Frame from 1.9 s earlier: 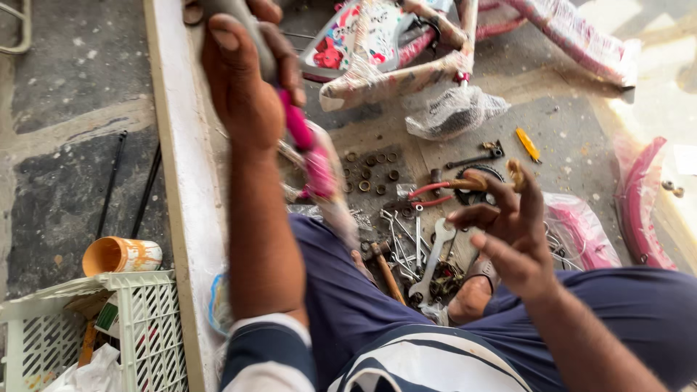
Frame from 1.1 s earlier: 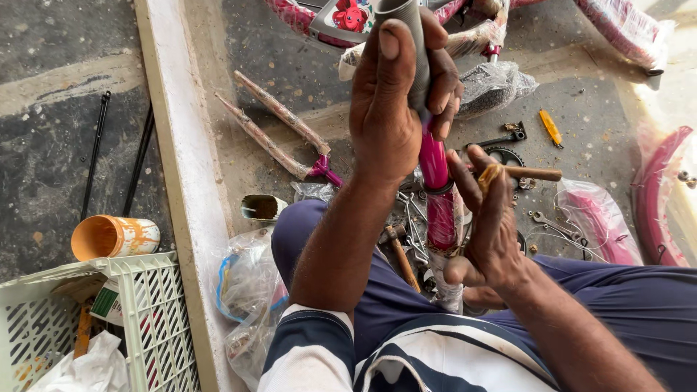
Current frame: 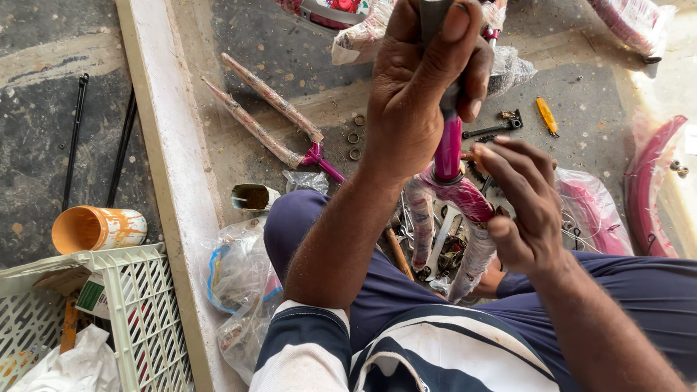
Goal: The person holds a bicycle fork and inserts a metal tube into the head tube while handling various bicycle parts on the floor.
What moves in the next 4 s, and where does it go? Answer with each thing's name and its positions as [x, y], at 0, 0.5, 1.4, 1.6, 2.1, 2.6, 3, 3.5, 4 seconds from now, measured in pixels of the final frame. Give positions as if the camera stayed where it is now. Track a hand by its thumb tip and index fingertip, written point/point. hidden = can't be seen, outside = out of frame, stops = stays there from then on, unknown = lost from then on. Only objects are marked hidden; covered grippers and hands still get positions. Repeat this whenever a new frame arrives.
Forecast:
pink bicycle fork with wrapped legs: [451, 189] [448, 184] [451, 169] [450, 169] [449, 174] [452, 168] [453, 169] [448, 166] [445, 162]
left hand: [453, 34]/[467, 34] [446, 39]/[478, 23] [468, 47]/[478, 35] [468, 43]/[476, 33] [475, 50]/[489, 2] [469, 49]/[491, 43] [467, 56]/[475, 27] [473, 54]/[472, 31] [460, 40]/[455, 23]
right hand: [498, 223]/[484, 148] [492, 222]/[489, 142] [485, 221]/[528, 127] [442, 239]/[510, 151] [465, 222]/[522, 125] [448, 237]/[506, 149] [495, 206]/[484, 141] [484, 199]/[483, 133] [472, 219]/[529, 131]

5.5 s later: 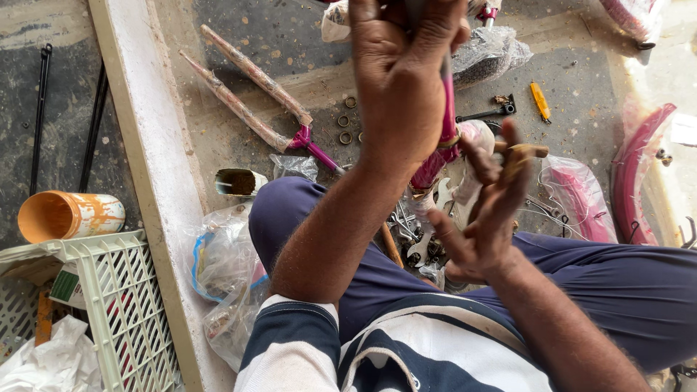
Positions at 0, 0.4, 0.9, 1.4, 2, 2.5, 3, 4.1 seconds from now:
pink bicycle fork with wrapped legs: [443, 155] [442, 151] [438, 150] [435, 150] [434, 147] [322, 23] [322, 104] [325, 112]
left hand: [446, 15]/outside [441, 2]/outside [435, 3]/[422, 4] [440, 7]/[423, 8] [434, 3]/outside [363, 11]/[316, 8] [340, 130]/[328, 107] [353, 152]/[345, 131]
right hand: [434, 213]/[528, 158] [416, 215]/[487, 166] [462, 199]/[530, 126] [471, 189]/[518, 111] [446, 193]/[484, 123] [489, 189]/[519, 132] [483, 178]/[439, 130] [389, 205]/[383, 127]

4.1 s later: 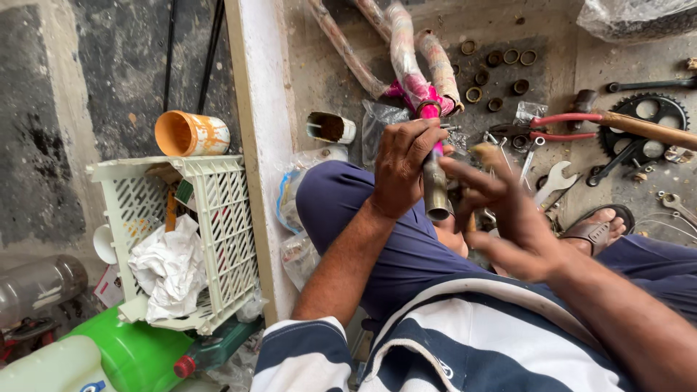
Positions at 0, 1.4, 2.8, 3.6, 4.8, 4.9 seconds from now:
pink bicycle fork with wrapped legs: [426, 102] [424, 109] [417, 110] [375, 43] [318, 43] [319, 42]
left hand: [448, 152]/[444, 131] [441, 160]/[452, 145] [446, 151]/[410, 145] [393, 65]/[384, 61] [309, 20]/[311, 24] [310, 19]/[312, 19]
right hand: [472, 234]/[488, 150] [459, 262]/[476, 187] [474, 287]/[421, 203] [434, 183]/[446, 126] [358, 152]/[346, 135] [360, 143]/[357, 130]

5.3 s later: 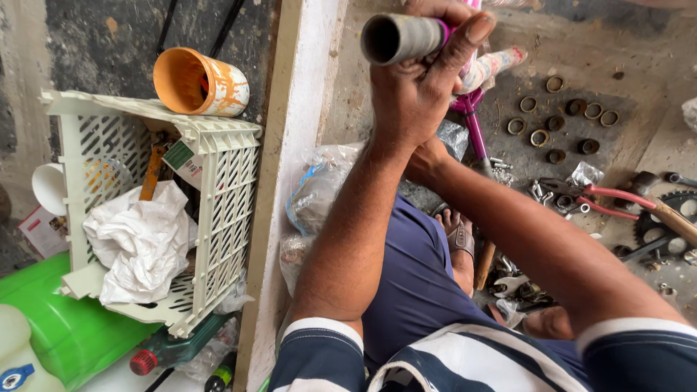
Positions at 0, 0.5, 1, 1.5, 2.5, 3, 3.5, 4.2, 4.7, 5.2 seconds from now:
pink bicycle fork with wrapped legs: [470, 44] outside outside [510, 59] [529, 163] [511, 181] [521, 198] [545, 193] [527, 158] [532, 166]
left hand: [479, 34]/[470, 36] [497, 41]/[479, 39] [501, 49]/[489, 38] [516, 125]/[503, 114] [523, 246]/[523, 230] [527, 252]/[511, 215] [529, 256]/[526, 231] [521, 235]/[528, 217] [507, 207]/[491, 197] [527, 218]/[498, 200]
right hand: [395, 155]/[391, 141] [392, 157]/[381, 143] [405, 170]/[388, 151] [529, 276]/[524, 219] [528, 380]/[619, 292] outside/[590, 296] outside/[599, 296] outside/[612, 314] [511, 367]/[598, 299] [510, 348]/[558, 303]

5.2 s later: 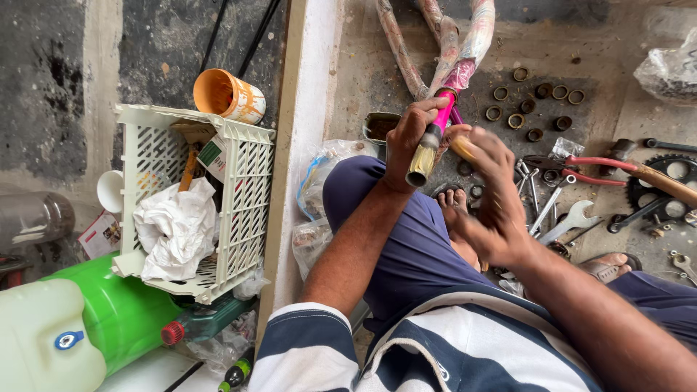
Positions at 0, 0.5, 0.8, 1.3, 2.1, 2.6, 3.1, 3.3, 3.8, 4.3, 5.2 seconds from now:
pink bicycle fork with wrapped legs: [452, 85] [461, 88] [477, 95] [508, 113] [520, 130] [517, 123] [520, 126] [518, 128] [522, 126] stops
left hand: [460, 130]/[434, 115] [462, 131]/[443, 116] [484, 133]/[483, 112] [555, 152]/[562, 140] [568, 168]/[569, 168] [558, 161]/[569, 159] [561, 162]/[568, 162] [560, 165]/[570, 165] [566, 164]/[571, 164] [565, 156]/[570, 154] [570, 153]/[577, 149]
right hand: [448, 209]/[461, 146] [457, 235]/[490, 146] [499, 241]/[542, 148] [620, 304]/[664, 198] [625, 237]/[634, 191] [599, 283]/[643, 218] [597, 295]/[594, 224] [537, 254]/[544, 227] [538, 267]/[558, 213] [574, 258]/[676, 215] [597, 312]/[692, 259]

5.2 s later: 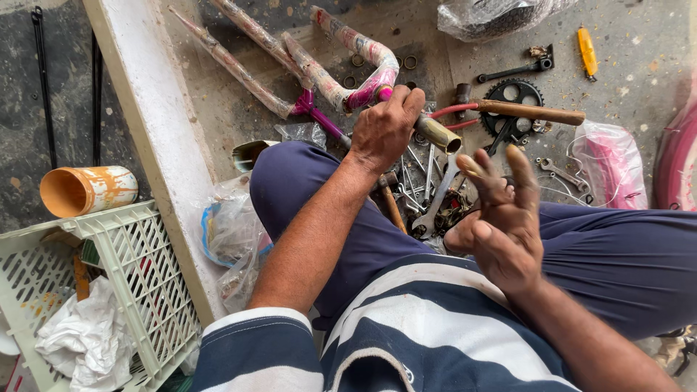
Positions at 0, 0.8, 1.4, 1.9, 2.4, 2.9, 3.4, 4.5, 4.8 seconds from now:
pink bicycle fork with wrapped legs: [372, 93] [378, 98] [379, 96] [298, 15] [148, 41] [133, 49] [156, 49] stops
magenta bicycle fork with wrapped legs: [304, 105] [304, 105] [304, 105] [304, 105] [304, 105] [304, 105] [311, 100] [259, 38] [299, 16]
left hand: [412, 104]/[415, 99] [419, 118]/[424, 108] [414, 120]/[422, 110] [311, 18]/[301, 18] [49, 29]/[61, 33] [53, 38]/[50, 42] [300, 98]/[302, 93] [267, 54]/[225, 12] [307, 56]/[286, 32]
right hand: [472, 227]/[515, 151] [423, 205]/[442, 126] [441, 218]/[449, 152] [463, 208]/[492, 152] [449, 181]/[474, 133] [444, 161]/[473, 118] [455, 182]/[484, 135] [471, 181]/[509, 131] [438, 131]/[506, 54]

